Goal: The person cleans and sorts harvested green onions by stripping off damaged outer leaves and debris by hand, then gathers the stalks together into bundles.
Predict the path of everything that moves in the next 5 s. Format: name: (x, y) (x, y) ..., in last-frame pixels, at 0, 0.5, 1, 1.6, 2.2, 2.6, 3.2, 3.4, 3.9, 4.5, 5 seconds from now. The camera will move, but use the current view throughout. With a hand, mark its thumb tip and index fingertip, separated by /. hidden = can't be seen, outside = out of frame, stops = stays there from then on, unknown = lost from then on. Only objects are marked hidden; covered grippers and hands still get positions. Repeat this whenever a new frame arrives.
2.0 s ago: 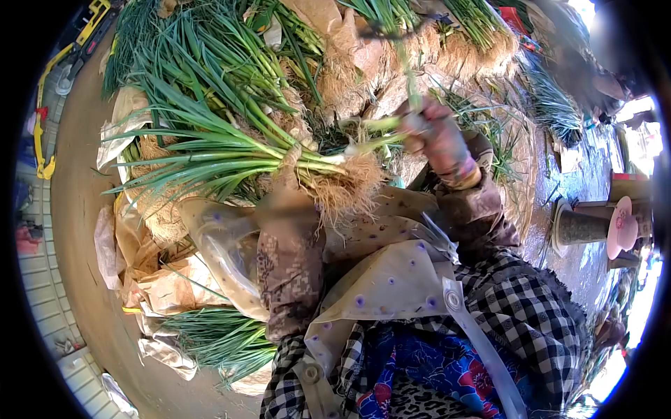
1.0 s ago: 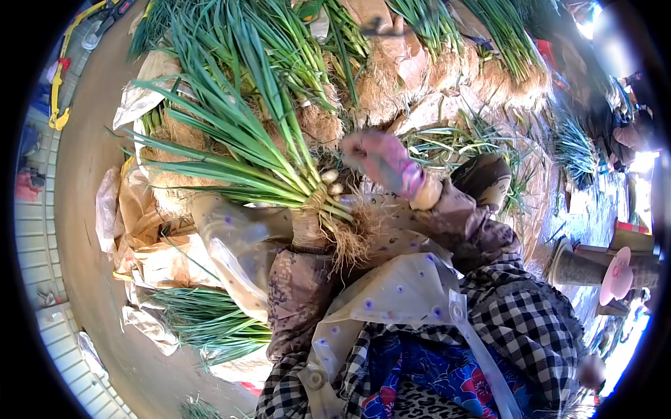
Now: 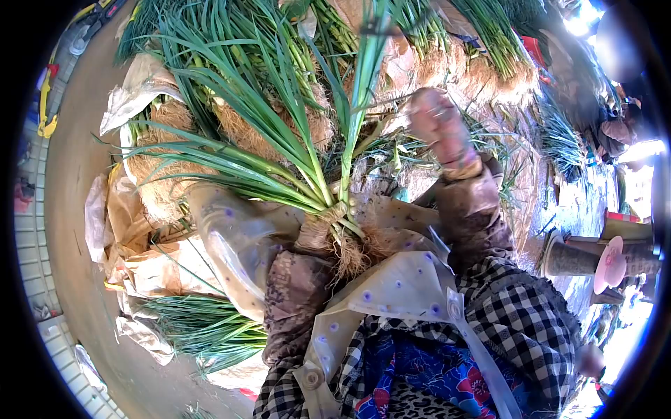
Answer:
bunch of green onions: (294, 178) (296, 172) (297, 177) (300, 171) (292, 170) (259, 147) (206, 156) (192, 162) (242, 177) (259, 179) (256, 176)
single green onion: hidden hidden hidden hidden hidden hidden hidden hidden (313, 92) (287, 129) (291, 138)
left hand: (319, 218)/(320, 201) (339, 202)/(338, 184) (310, 226)/(314, 212) (307, 225)/(313, 212) (333, 187)/(348, 188) (300, 156)/(302, 146) (260, 181)/(263, 180) (245, 169)/(253, 166) (294, 185)/(300, 173) (315, 200)/(308, 189) (313, 191)/(312, 180)
right hand: (438, 103)/(418, 98) (526, 112)/(515, 99) (344, 123)/(340, 137) (368, 148)/(358, 137) (355, 207)/(354, 193) (506, 125)/(499, 118) (462, 136)/(450, 119) (354, 120)/(352, 106) (339, 149)/(344, 138) (295, 150)/(304, 138) (352, 230)/(345, 220)

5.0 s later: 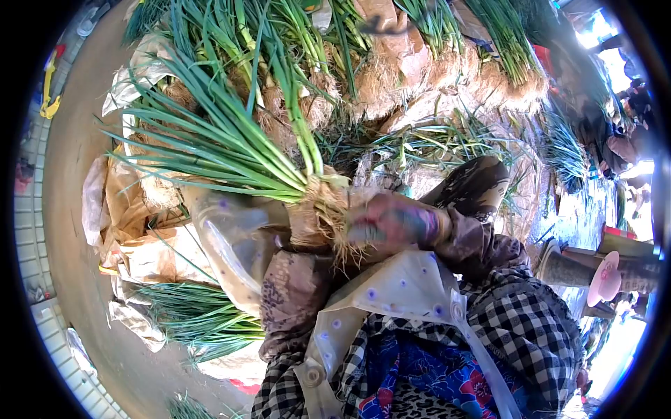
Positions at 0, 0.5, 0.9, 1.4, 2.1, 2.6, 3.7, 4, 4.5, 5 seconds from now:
bunch of green onions: (260, 162) (271, 177) (266, 176) (271, 167) (267, 178) (264, 177) (257, 175) (265, 175) (260, 175) (216, 190)
single green onion: (299, 126) (310, 135) (308, 134) (317, 136) (301, 144) (286, 145) (333, 118) (382, 92) (291, 154) hidden
thick green onion: hidden hidden hidden hidden hidden hidden hidden hidden (297, 67) (399, 14)
left hand: (318, 181)/(317, 170) (324, 207)/(322, 194) (325, 200)/(309, 187) (330, 199)/(320, 189) (303, 210)/(310, 194) (315, 206)/(324, 194) (314, 197)/(312, 194) (318, 204)/(320, 187) (309, 212)/(316, 214) (275, 205)/(273, 189)
right hand: (357, 222)/(350, 212) (322, 116)/(323, 100) (337, 119)/(336, 124) (337, 112)/(338, 115) (374, 130)/(360, 118) (293, 141)/(296, 138) (334, 152)/(336, 151) (375, 111)/(380, 115) (305, 118)/(318, 99) (462, 33)/(449, 25)

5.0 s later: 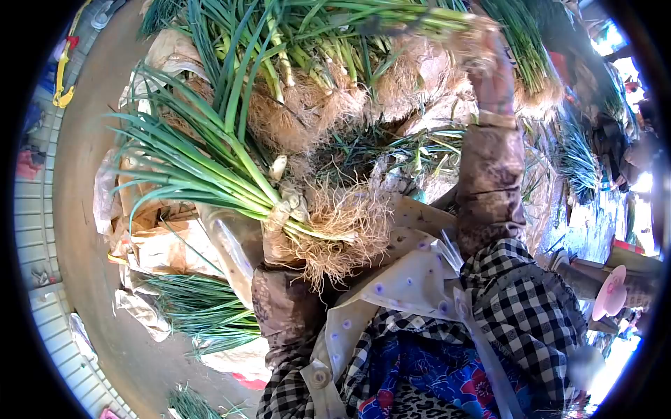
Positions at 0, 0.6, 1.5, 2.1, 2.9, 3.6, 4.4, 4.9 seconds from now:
bunch of green onions: (231, 183) (277, 167) (279, 172) (293, 168) (287, 167) stops
thick green onion: (414, 18) (324, 131) (320, 133) (338, 131) (332, 127) (326, 130) stops
clump of slender green onions: hidden hidden (347, 135) (354, 135) (363, 136) (357, 137) (352, 135) (350, 126)
left hand: (288, 201)/(287, 186) (329, 200)/(336, 199) (322, 208)/(334, 199) (352, 202)/(348, 192) (340, 193)/(343, 189) (337, 188)/(339, 186) (341, 187)/(336, 177) (329, 193)/(332, 185)
right hand: (476, 38)/(463, 29) (366, 178)/(352, 185) (367, 122)/(358, 121) (363, 124)/(347, 118) (381, 225)/(373, 226) (431, 147)/(431, 123) (451, 142)/(446, 137) (352, 157)/(346, 149)

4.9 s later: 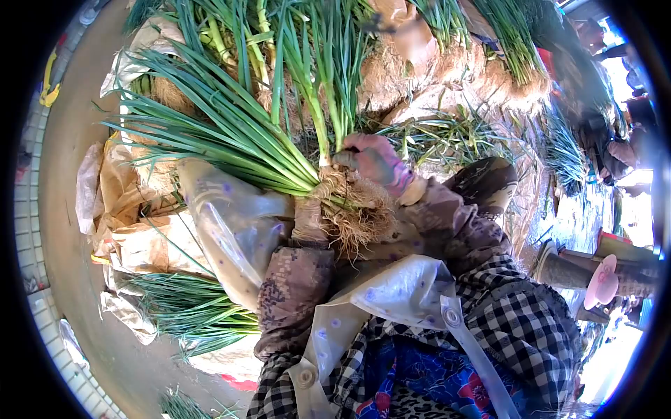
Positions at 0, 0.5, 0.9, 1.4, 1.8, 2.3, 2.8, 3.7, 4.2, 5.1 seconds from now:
bunch of green onions: (270, 159) (269, 160) (268, 159) (286, 155) (290, 153) (289, 148) (294, 148) (287, 155) (287, 156) (284, 151)
thick green onion: (316, 113) (312, 115) (298, 91) (314, 98) (329, 113) (333, 112) (336, 112) (331, 115) stops
clump of slender green onions: (342, 113) (335, 116) hidden hidden hidden (358, 124) (375, 124) (363, 115) (362, 125) (365, 129)
left hand: (319, 184)/(321, 176) (327, 181)/(317, 172) (335, 179)/(316, 168) (350, 177)/(330, 164) (353, 177)/(335, 163) (351, 177)/(346, 172) (349, 178)/(350, 169) (339, 183)/(347, 177) (344, 181)/(345, 174) (341, 182)/(347, 181)
right hand: (346, 146)/(339, 137) (433, 113)/(438, 98) (307, 104)/(306, 87) (316, 96)/(318, 92) (327, 99)/(331, 97) (482, 141)/(483, 139) (415, 136)/(398, 113) (369, 162)/(370, 143) (433, 141)/(432, 122) (457, 130)/(454, 119)

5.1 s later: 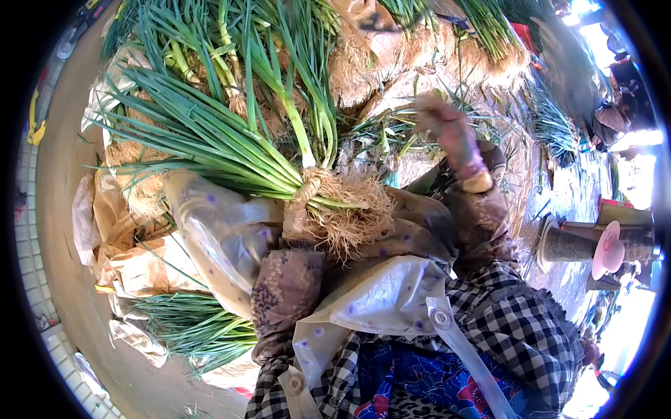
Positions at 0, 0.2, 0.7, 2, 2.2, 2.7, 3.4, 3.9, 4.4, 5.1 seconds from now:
bunch of green onions: (254, 160) (259, 163) (255, 162) (241, 163) (246, 158) (269, 158) (249, 163) (257, 165) (259, 164) (260, 160)
thick green onion: (295, 117) (297, 118) (321, 103) hidden hidden hidden hidden hidden hidden hidden
clump of slender green onions: (327, 126) (324, 117) hidden (324, 104) (324, 104) (324, 104) (324, 104) (332, 93) (297, 112) (307, 118)
forked green onion leaf: hidden hidden hidden (379, 80) (387, 86) (311, 143) hidden hidden hidden hidden
left hand: (315, 184)/(322, 182) (317, 187)/(322, 185) (307, 178)/(310, 167) (290, 192)/(295, 172) (300, 187)/(306, 156) (312, 185)/(316, 179) (291, 189)/(295, 166) (299, 187)/(305, 172) (303, 192)/(312, 178) (298, 189)/(318, 177)
right hand: (428, 112)/(424, 100) (334, 145)/(327, 136) (342, 149)/(347, 136) (376, 87)/(373, 92) (381, 99)/(378, 102) (311, 156)/(315, 151) (327, 123)/(329, 120) (323, 69)/(326, 78) (289, 80)/(298, 84) (326, 91)/(320, 95)

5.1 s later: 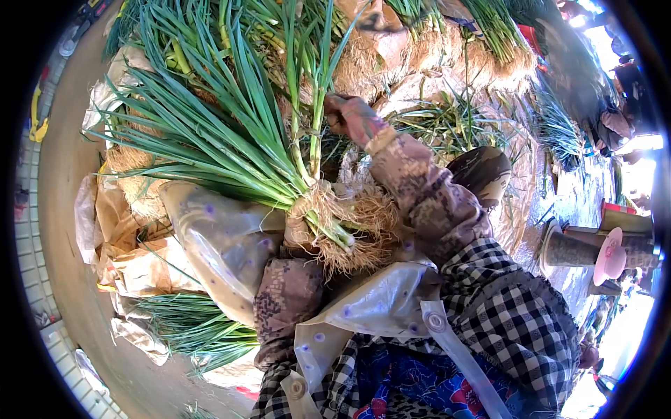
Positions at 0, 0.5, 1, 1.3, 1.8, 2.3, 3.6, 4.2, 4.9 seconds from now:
thin green onion stalk: hidden hidden hidden hidden hidden hidden (324, 126) (346, 124) (525, 100)
left hand: (300, 197)/(320, 185) (303, 204)/(317, 189) (306, 204)/(319, 186) (306, 201)/(314, 186) (303, 198)/(325, 183) (308, 198)/(320, 183) (306, 198)/(322, 194) (312, 193)/(321, 179) (314, 197)/(324, 184)
right hand: (329, 98)/(323, 101) (303, 156)/(304, 156) (398, 127)/(392, 105) (306, 150)/(314, 153) (438, 119)/(430, 114) (415, 132)/(408, 122) (317, 159)/(322, 158) (337, 164)/(336, 164) (494, 118)/(502, 113)

